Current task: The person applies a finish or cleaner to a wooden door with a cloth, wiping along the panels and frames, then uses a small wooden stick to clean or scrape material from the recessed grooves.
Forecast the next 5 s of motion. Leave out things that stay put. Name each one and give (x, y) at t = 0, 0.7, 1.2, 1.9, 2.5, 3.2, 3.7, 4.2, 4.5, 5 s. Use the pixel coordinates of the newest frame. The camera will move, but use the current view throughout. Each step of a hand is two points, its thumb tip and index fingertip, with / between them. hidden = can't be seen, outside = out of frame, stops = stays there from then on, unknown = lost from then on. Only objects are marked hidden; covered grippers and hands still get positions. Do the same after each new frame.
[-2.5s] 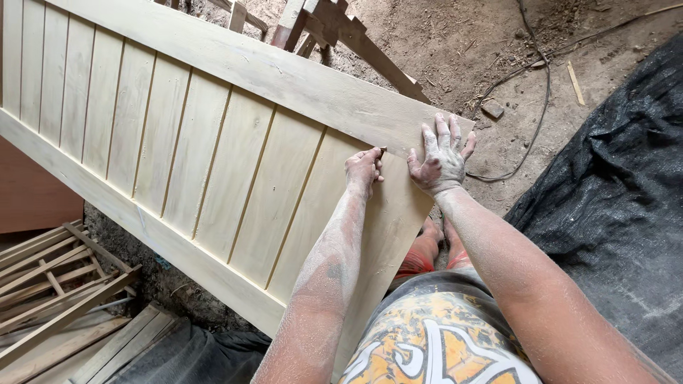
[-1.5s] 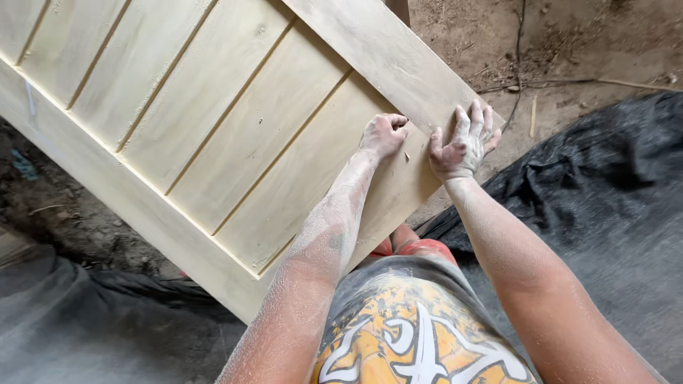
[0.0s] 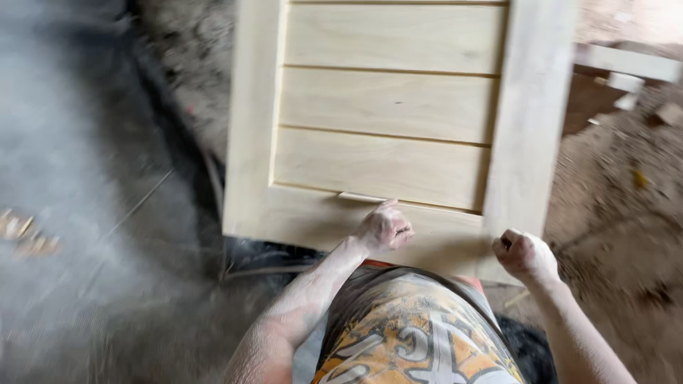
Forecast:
left hand: (413, 229)/(407, 230) (260, 185)/(267, 181) (254, 184)/(272, 184) (264, 179)/(269, 182) (262, 184)/(268, 188) (260, 176)/(276, 180) (268, 175)/(271, 173) (279, 181)/(273, 175) (268, 167)/(260, 168) (237, 284)/(235, 288)
right hand: (497, 242)/(501, 244) (345, 196)/(341, 184) (411, 205)/(419, 193) (428, 220)/(437, 217) (430, 220)/(438, 217) (432, 222)/(437, 217) (430, 221)/(436, 216) (428, 221)/(438, 212) (388, 206)/(398, 185) (348, 194)/(349, 193)

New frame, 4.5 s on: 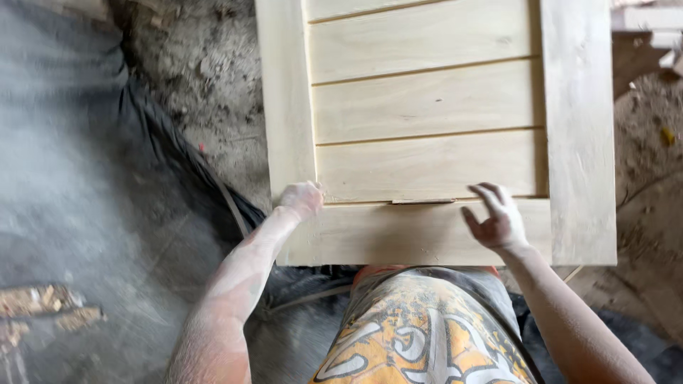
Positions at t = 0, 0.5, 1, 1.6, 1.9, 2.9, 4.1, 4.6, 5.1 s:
small thin wooden stick: (423, 202) (412, 197) (440, 197) (340, 197) (441, 194) (505, 198) (341, 197) (475, 205) (449, 198)
left hand: (319, 194)/(310, 196) (304, 320)/(301, 324) (310, 256)/(310, 266) (312, 259)/(318, 262) (314, 254)/(319, 259) (326, 253)/(319, 260) (311, 260)/(326, 264) (310, 260)/(322, 262) (316, 261)/(329, 265)
right hand: (463, 211)/(470, 188) (413, 206)/(414, 205) (442, 211)/(437, 208) (331, 214)/(326, 212) (429, 203)/(426, 201) (491, 205)/(485, 202) (353, 210)/(352, 207) (463, 216)/(455, 211) (438, 208)/(430, 203)

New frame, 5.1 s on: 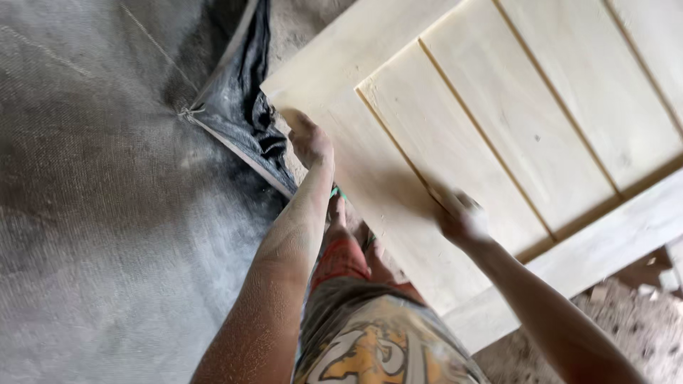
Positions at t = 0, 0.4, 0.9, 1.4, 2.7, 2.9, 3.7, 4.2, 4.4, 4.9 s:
small thin wooden stick: (439, 201) (417, 158) (468, 240) (360, 102) (461, 227) (383, 132) (470, 254) (405, 166) (473, 235) (459, 224)
left hand: (304, 119)/(304, 136) (297, 117)/(295, 132) (303, 117)/(303, 132) (301, 119)/(294, 132) (304, 113)/(301, 131) (302, 116)/(299, 132) (421, 213)/(435, 198) (371, 130)/(374, 122) (360, 118)/(365, 102) (371, 103)/(372, 98)
right hand: (439, 197)/(438, 187) (417, 169)/(415, 158) (465, 237)/(467, 231) (370, 119)/(363, 97) (456, 222)/(455, 216) (383, 137)/(381, 120) (485, 265)/(482, 258) (423, 191)/(421, 178) (471, 220)/(466, 217) (468, 221)/(464, 215)

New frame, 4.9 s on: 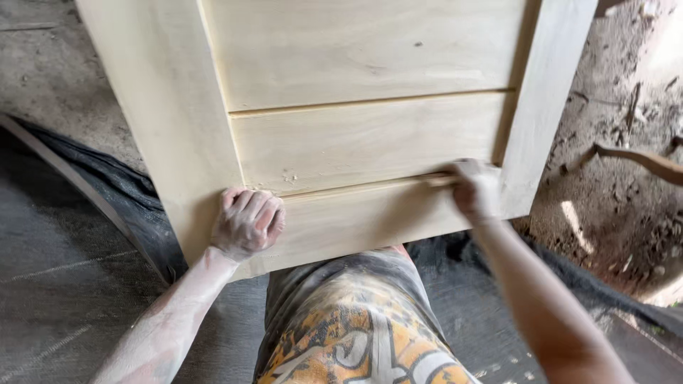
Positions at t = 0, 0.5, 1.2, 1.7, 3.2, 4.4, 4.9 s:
small thin wooden stick: (443, 178) (466, 168) (374, 190) (443, 180) (434, 188) (326, 217) (502, 179)
left hand: (282, 208)/(277, 203) (274, 209)/(269, 207) (361, 203)/(365, 183) (435, 186)/(447, 178) (436, 189)/(437, 187) (327, 216)/(332, 212) (493, 185)/(488, 182)
right hand: (447, 168)/(438, 166) (459, 161)/(449, 163) (524, 170)/(551, 161) (523, 179)/(546, 181) (519, 180)/(543, 182) (502, 171)/(523, 172) unknown

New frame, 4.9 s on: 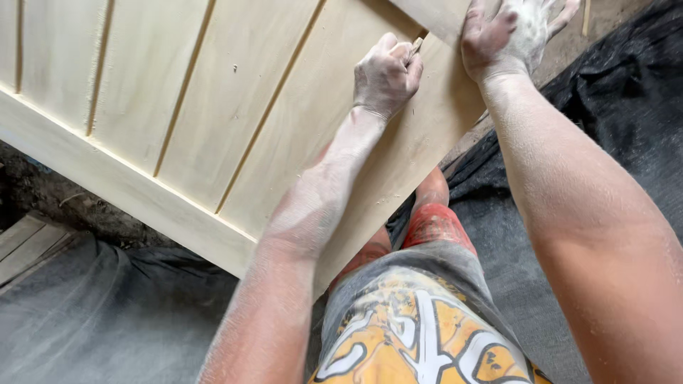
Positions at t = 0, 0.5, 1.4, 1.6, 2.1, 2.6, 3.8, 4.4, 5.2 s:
small thin wooden stick: (413, 50) (296, 216) (294, 228) (314, 195) (376, 106) (359, 129) (426, 39) (321, 192) (301, 216)
left hand: (410, 67)/(404, 70) (303, 211)/(303, 208) (293, 237)/(290, 236) (310, 205)/(307, 205) (380, 109)/(379, 103) (362, 135)/(361, 132) (428, 47)/(422, 43) (321, 193)/(320, 192) (297, 229)/(299, 226)

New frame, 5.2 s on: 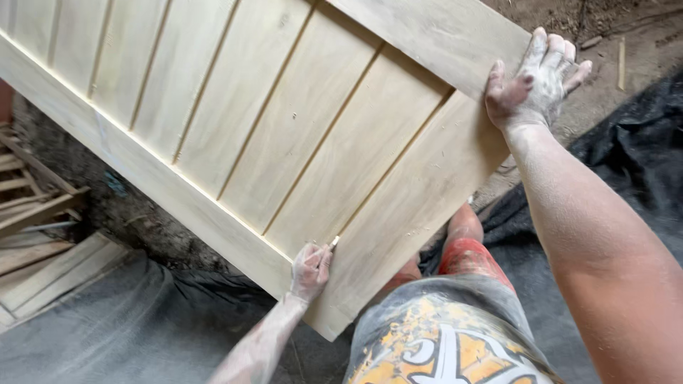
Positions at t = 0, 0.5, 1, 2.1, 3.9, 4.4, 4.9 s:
small thin wooden stick: (332, 246) (408, 156) (346, 235) (332, 260) (384, 195) (396, 184) (370, 213)
left hand: (328, 258)/(329, 255) (404, 163)/(402, 169) (345, 243)/(345, 238) (332, 264)/(331, 257) (383, 198)/(379, 197) (395, 185)/(389, 188) (373, 213)/(368, 218)

